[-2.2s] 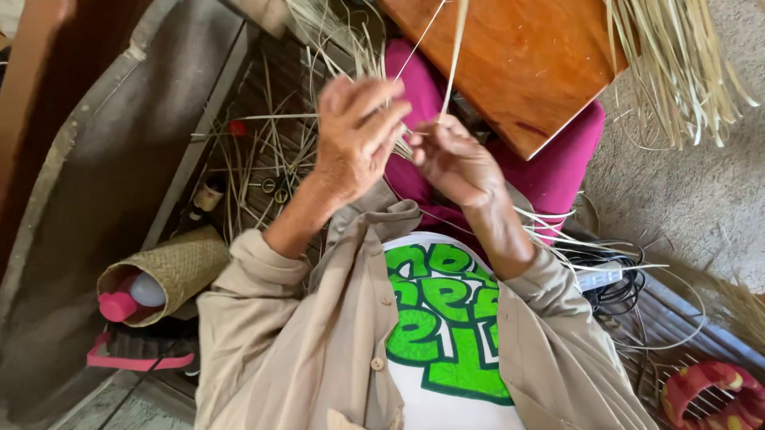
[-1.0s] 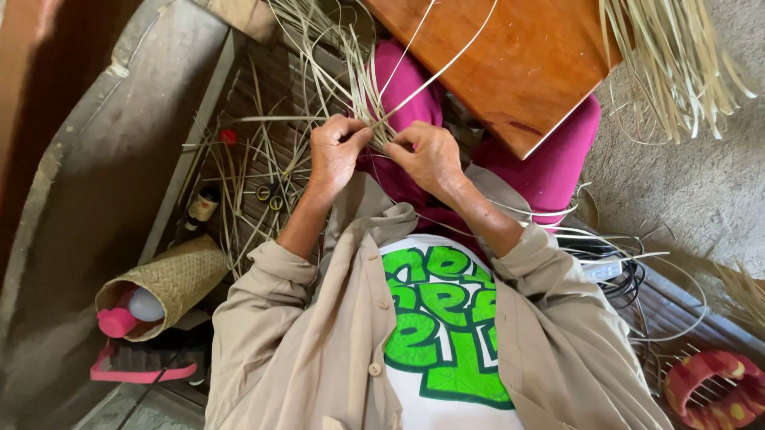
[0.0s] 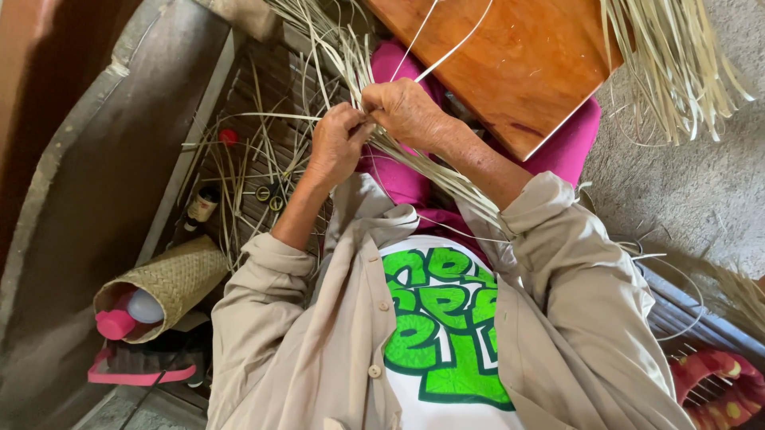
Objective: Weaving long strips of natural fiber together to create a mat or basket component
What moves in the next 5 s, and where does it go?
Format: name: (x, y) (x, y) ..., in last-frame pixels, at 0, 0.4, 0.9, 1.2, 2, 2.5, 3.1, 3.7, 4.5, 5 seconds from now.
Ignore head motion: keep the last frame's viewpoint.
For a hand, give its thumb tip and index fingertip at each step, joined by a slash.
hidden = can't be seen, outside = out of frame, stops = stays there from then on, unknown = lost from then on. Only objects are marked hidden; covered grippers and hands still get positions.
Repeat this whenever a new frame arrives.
partly woven bundle of fiber strips: (371, 124) (372, 126) (368, 123) (373, 123) (383, 127) stops
left hand: (372, 128)/(367, 124) (371, 129)/(367, 125) (367, 130)/(368, 129) (373, 136)/(369, 137) (378, 125)/(377, 122) stops
right hand: (374, 116)/(369, 114) (366, 114)/(366, 114) (366, 136)/(365, 131) (374, 125)/(371, 122) (390, 119)/(383, 112) (388, 139)/(388, 137) (392, 127)/(383, 124) (383, 104)/(395, 106) (381, 110)/(386, 114) (382, 144)/(392, 140)

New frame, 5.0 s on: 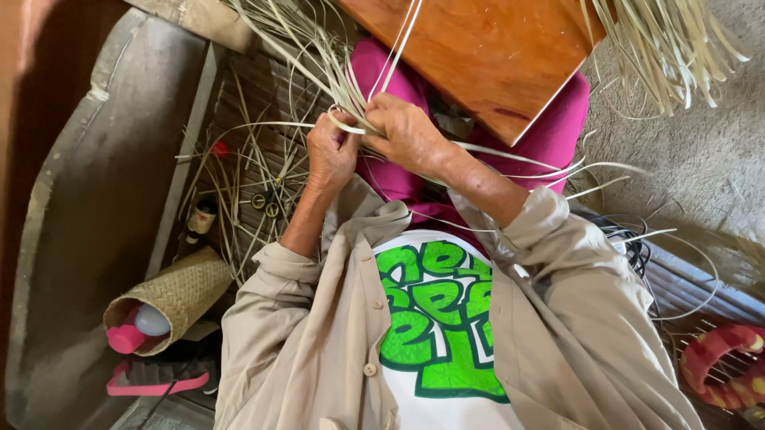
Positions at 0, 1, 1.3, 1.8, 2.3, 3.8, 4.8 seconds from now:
partly woven bundle of fiber strips: (361, 123) (368, 125) (367, 122) (365, 133) (369, 132) (367, 134) (367, 138)
left hand: (360, 127)/(358, 124) (372, 125)/(365, 127) (368, 126)/(364, 118) (365, 121)/(363, 123) (367, 123)/(358, 128) (357, 116)/(353, 126) (486, 331)/(484, 304)
right hand: (364, 141)/(373, 135) (377, 122)/(371, 122) (364, 116)/(364, 114) (382, 143)/(389, 146) (552, 92)/(679, 22) (508, 200)/(510, 198) (656, 124)/(655, 117)

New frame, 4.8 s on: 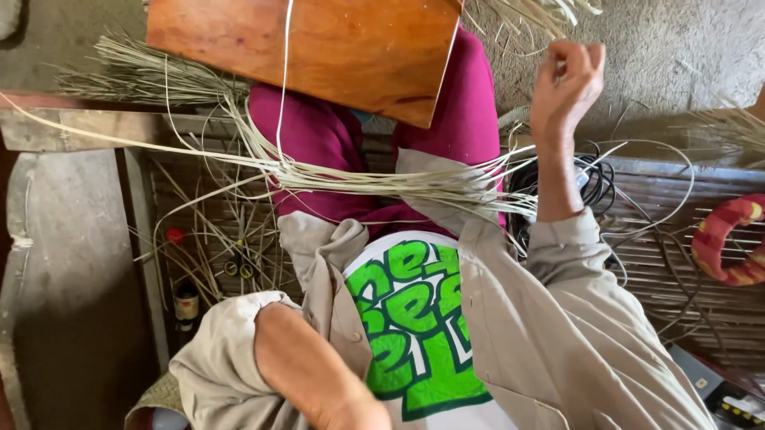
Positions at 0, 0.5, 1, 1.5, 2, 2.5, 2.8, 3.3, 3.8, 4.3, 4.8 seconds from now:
single pale fiber strip: hidden hidden hidden (366, 167) (360, 184) (358, 183) (362, 159) (339, 161) (311, 184) (280, 181) (207, 281)
left hand: (408, 340)/(408, 310) (451, 429)/(452, 393) (340, 243)/(338, 230) (263, 179)/(277, 186) (353, 191)/(355, 183) (307, 192)/(307, 194) (234, 196)/(241, 196) (226, 218)/(231, 211) (298, 183)/(300, 190) (150, 247)/(155, 263) outside/(21, 378)
right hand: (553, 54)/(547, 49) outside (738, 46)/(747, 18) (401, 167)/(398, 164) (367, 190)/(365, 187) (393, 186)/(394, 182) (502, 135)/(507, 135) (369, 165)/(370, 162) (320, 187)/(320, 182) (369, 126)/(365, 128) (421, 87)/(411, 91)

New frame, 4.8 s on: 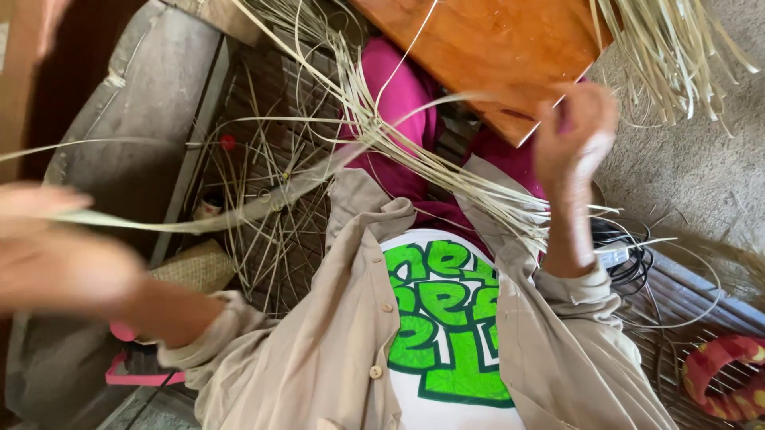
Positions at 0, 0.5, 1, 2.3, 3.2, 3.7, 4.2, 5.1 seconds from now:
partly woven bundle of fiber strips: (375, 134) (375, 134) (375, 134) (372, 132) (362, 127) (363, 124) (367, 125) (376, 129)
single pale fiber strip: (299, 185) (412, 120) (383, 92) hidden hidden hidden hidden hidden
left hand: (49, 255)/(107, 193) (373, 164)/(370, 160) (351, 165)/(352, 163) (360, 125)/(356, 125) (366, 123)/(361, 128) (361, 121)/(359, 116) (365, 125)/(365, 124) (369, 119)/(368, 120)
right hand: (548, 103)/(538, 102) (385, 150)/(382, 142) (384, 151)/(373, 133) (389, 142)/(387, 140) (361, 120)/(363, 120) (361, 108)/(359, 113) (365, 124)/(368, 127) (379, 133)/(380, 129)

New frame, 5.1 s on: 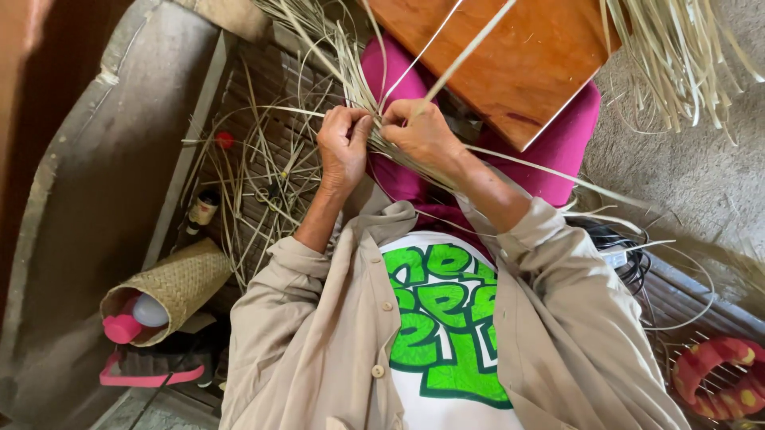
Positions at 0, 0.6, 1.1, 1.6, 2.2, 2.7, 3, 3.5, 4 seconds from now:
partly woven bundle of fiber strips: (377, 127) (377, 120) (375, 132) (379, 136) (378, 144) (377, 142) (366, 158) (368, 144) (373, 142)
left hand: (370, 116)/(370, 117) (376, 117)/(371, 121) (378, 123)/(375, 129) (375, 126)/(366, 136) (278, 97)/(289, 123) (371, 143)/(362, 131) (358, 157)/(353, 152) (358, 147)/(354, 145) (368, 131)/(358, 129)
right hand: (380, 131)/(381, 126) (388, 99)/(384, 102) (383, 147)/(391, 149) (384, 180)/(387, 162) (407, 165)/(407, 163) (415, 188)/(433, 174) (428, 209)/(446, 175) (379, 173)/(379, 174) (379, 178)/(381, 171)

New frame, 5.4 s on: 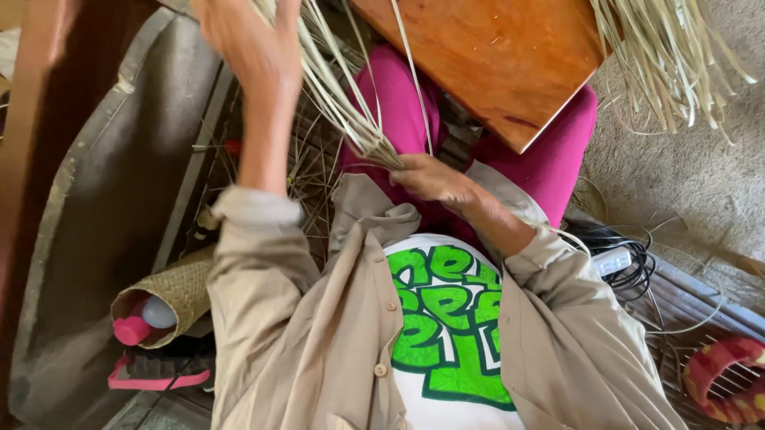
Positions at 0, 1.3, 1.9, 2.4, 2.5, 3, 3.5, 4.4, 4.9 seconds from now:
partly woven bundle of fiber strips: (382, 152) (383, 140) (391, 133) stops
single pale fiber strip: hidden hidden hidden hidden hidden (481, 149) (483, 147) (478, 137) (431, 136)
right hand: (393, 175)/(393, 182) (532, 209)/(526, 214) (654, 145)/(654, 142) (608, 130)/(617, 125) (609, 135)/(616, 135) (488, 171)/(488, 166) (506, 158)/(506, 153) (593, 90)/(590, 94) (494, 142)/(485, 135)

